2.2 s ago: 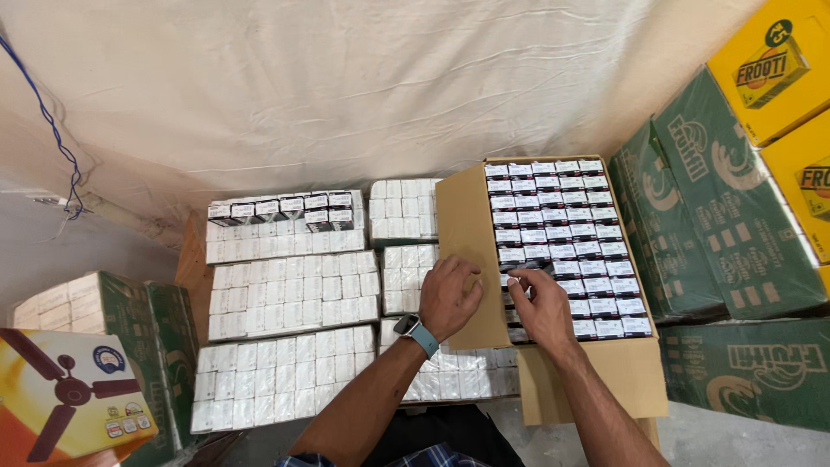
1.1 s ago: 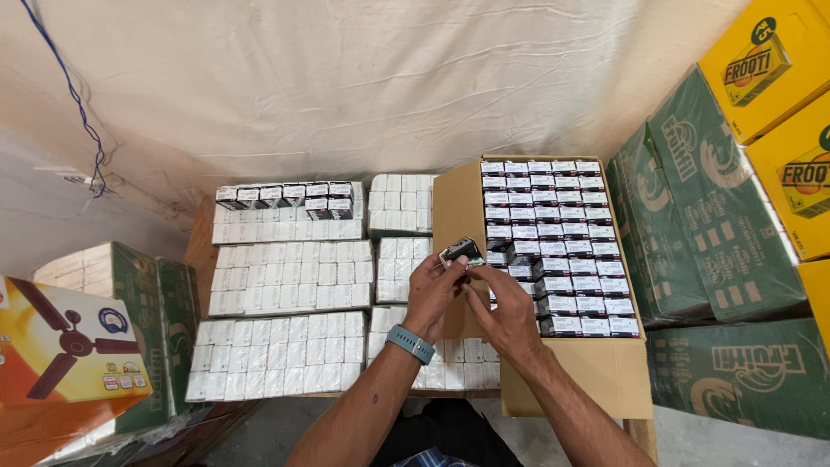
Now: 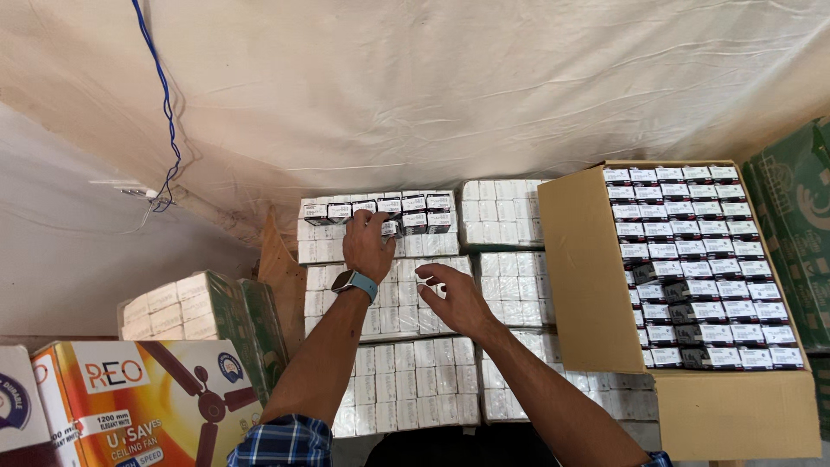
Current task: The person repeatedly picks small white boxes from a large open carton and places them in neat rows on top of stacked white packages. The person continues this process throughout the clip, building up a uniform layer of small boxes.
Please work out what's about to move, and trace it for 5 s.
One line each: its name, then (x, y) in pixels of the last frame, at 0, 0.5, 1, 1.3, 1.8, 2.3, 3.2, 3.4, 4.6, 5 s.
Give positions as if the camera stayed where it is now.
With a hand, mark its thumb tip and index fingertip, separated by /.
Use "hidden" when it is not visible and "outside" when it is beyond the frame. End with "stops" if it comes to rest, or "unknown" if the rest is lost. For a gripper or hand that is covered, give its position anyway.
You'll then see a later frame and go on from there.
small white and black box: (661, 252) (661, 252) (661, 252) (661, 252) (661, 252) (661, 268) (606, 290) (531, 295) (362, 226) (364, 227)
left hand: (387, 238)/(384, 219) (386, 239)/(382, 224) (391, 240)/(388, 228) (414, 247)/(402, 232) (595, 306)/(590, 292) (664, 314)/(658, 280) (640, 305)/(618, 272) (544, 293)/(531, 277) (359, 243)/(348, 219) (361, 244)/(348, 230)
right hand: (422, 288)/(418, 272) (436, 297)/(432, 287) (469, 308)/(462, 299) (512, 315)/(504, 306) (668, 310)/(657, 306) (685, 291)/(685, 268) (653, 304)/(638, 285) (589, 315)/(574, 300) (462, 316)/(457, 309) (476, 317)/(470, 311)

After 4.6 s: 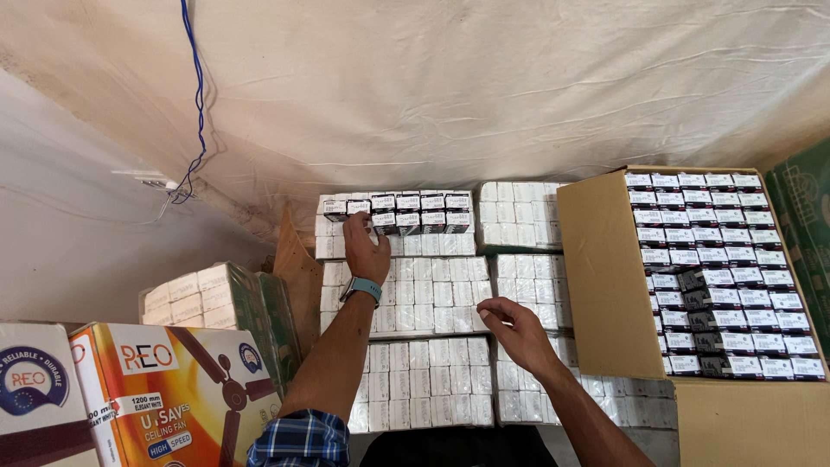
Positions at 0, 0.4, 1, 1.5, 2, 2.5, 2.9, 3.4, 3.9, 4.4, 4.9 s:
small white and black box: (651, 237) (651, 237) (651, 237) (652, 258) (669, 277) (658, 292) (501, 295) (378, 258) (359, 231) (360, 227) (359, 223)
left hand: (379, 238)/(370, 215) (380, 240)/(368, 226) (516, 271)/(509, 252) (665, 309)/(654, 276) (663, 298)/(653, 279) (673, 305)/(644, 284) (511, 305)/(484, 290) (383, 270)/(376, 250) (364, 241)/(350, 214) (360, 228)/(348, 233) (361, 230)/(345, 236)
right hand: (484, 314)/(478, 307) (498, 316)/(491, 309) (640, 306)/(631, 290) (674, 277)/(673, 253) (681, 295)/(686, 272) (678, 333)/(688, 326) (559, 349)/(553, 328) (407, 304)/(404, 282) (390, 286)/(387, 267) (416, 293)/(415, 277) (464, 303)/(461, 288)

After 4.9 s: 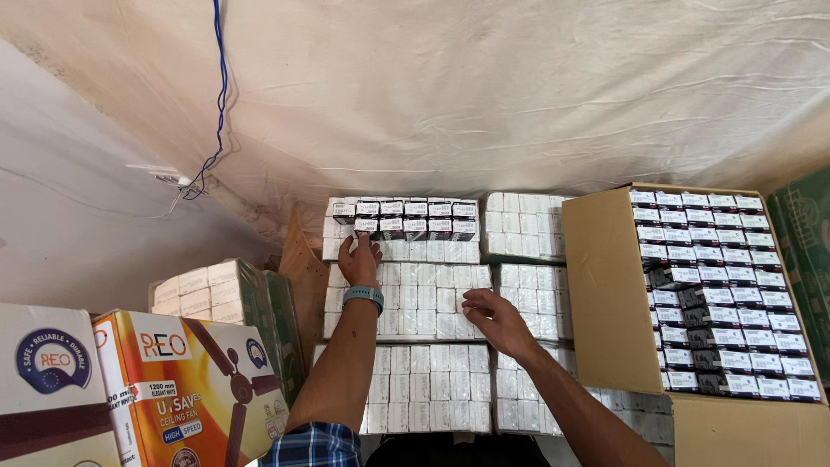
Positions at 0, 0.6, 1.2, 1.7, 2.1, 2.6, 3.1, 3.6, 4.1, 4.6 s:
small white and black box: (741, 384) (741, 384) (741, 384) (741, 384) (723, 385) (699, 370) (567, 350) (396, 283) (339, 230) (344, 228)
left hand: (367, 234)/(351, 239) (490, 290)/(478, 276) (723, 392)/(721, 366) (752, 399)/(728, 348) (769, 408)/(723, 344) (713, 397)/(704, 320) (566, 384)/(574, 308) (412, 288)/(384, 274) (350, 226)/(325, 226) (337, 225)/(332, 225)
right hand: (465, 311)/(463, 295) (594, 330)/(581, 341) (787, 389)/(772, 378) (765, 409)/(758, 392) (776, 416)/(772, 380) (760, 389)/(763, 365) (596, 357)/(584, 339) (455, 334)/(458, 303) (507, 350)/(505, 333) (502, 338)/(501, 323)

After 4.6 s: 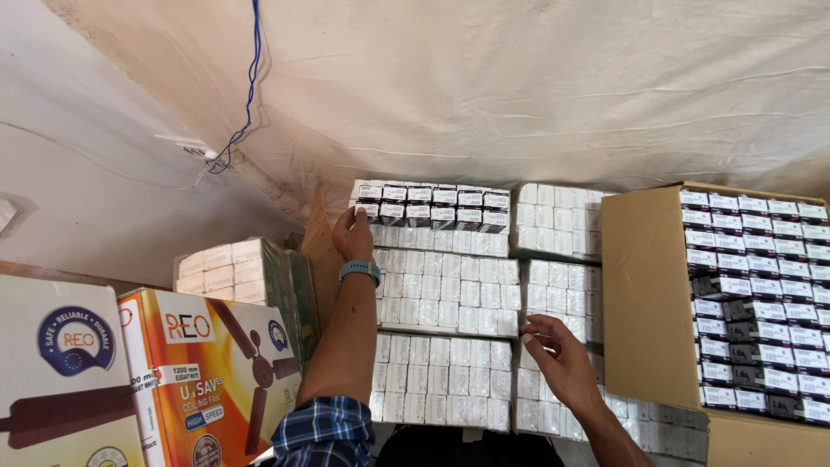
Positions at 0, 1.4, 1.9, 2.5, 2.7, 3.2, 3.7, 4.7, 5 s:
small white and black box: (776, 376) (785, 386) (811, 381) (616, 364) (592, 347) (488, 253) (485, 243) stops
left hand: (360, 208)/(355, 208) (766, 410)/(774, 383) (787, 396)/(772, 372) (630, 363)/(612, 329) (601, 340)/(565, 324) (505, 256)/(476, 245) (485, 242)/(471, 243) (628, 319)/(629, 318) (784, 394)/(760, 369)
right hand: (526, 337)/(526, 321) (798, 411)/(799, 381) (803, 403)/(824, 382) (623, 400)/(623, 344) (583, 370)/(593, 327) (559, 353)/(562, 328) (555, 333)/(554, 315) (726, 361)/(706, 344) (792, 385)/(792, 362)

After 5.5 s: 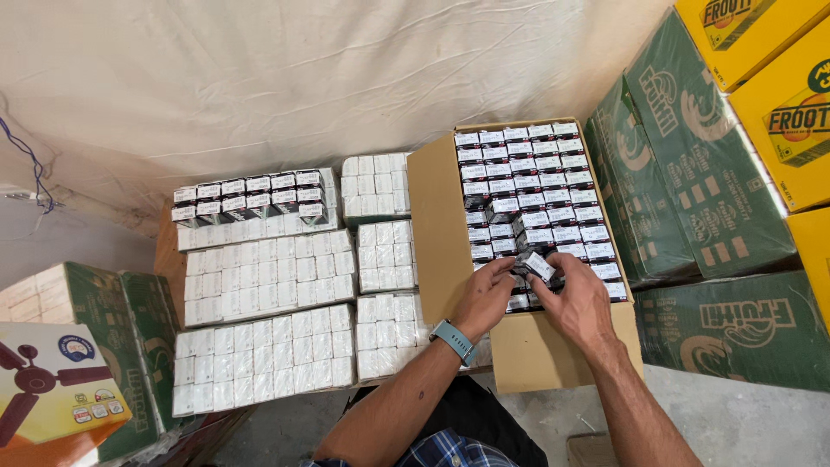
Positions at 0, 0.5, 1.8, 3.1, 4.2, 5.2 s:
small white and black box: (537, 267) (463, 265) (284, 215) stops
small white and black box: (538, 236) (538, 236) (538, 236) (538, 236) (503, 260) (302, 277)
left hand: (511, 277)/(514, 259) (471, 283)/(455, 248) (277, 224)/(271, 208) (393, 261)/(394, 249) (509, 282)/(495, 246) (282, 269)/(297, 271)
right hand: (534, 279)/(544, 264) (493, 254)/(480, 250) (317, 260)/(323, 243) (490, 257)/(491, 246) (510, 255)/(534, 234) (310, 292)/(318, 265)

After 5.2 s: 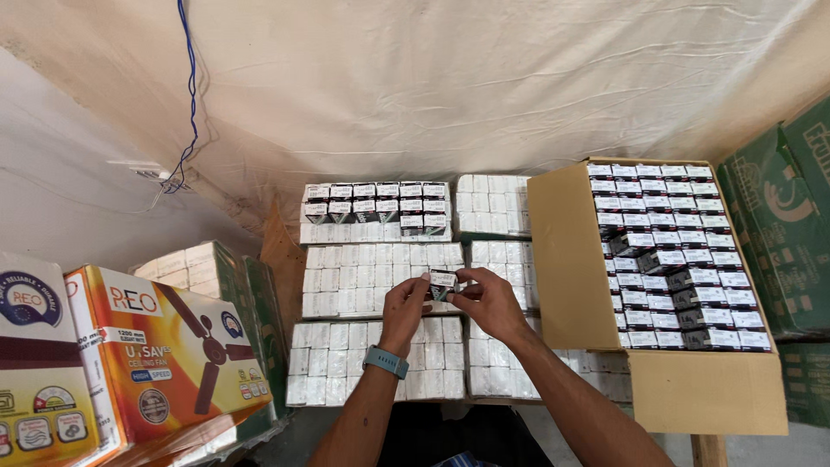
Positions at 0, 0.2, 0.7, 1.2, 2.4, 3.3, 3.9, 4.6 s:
small white and black box: (441, 284) (409, 270) (392, 226) stops
small white and black box: (670, 258) (670, 258) (670, 258) (670, 258) (670, 258) (661, 267) (604, 282) (386, 257)
left hand: (430, 274)/(437, 277) (401, 262)/(403, 267) (379, 221)/(376, 223) (377, 224)/(379, 227) (616, 303)/(620, 309) (668, 288)/(661, 260) (594, 269)/(595, 260) (380, 248)/(378, 260)
right hand: (452, 300)/(457, 274) (419, 287)/(425, 260) (455, 279)/(462, 254) (479, 292)/(479, 276) (668, 302)/(655, 317) (673, 280)/(676, 259) (643, 268)/(633, 289) (464, 289)/(461, 285)

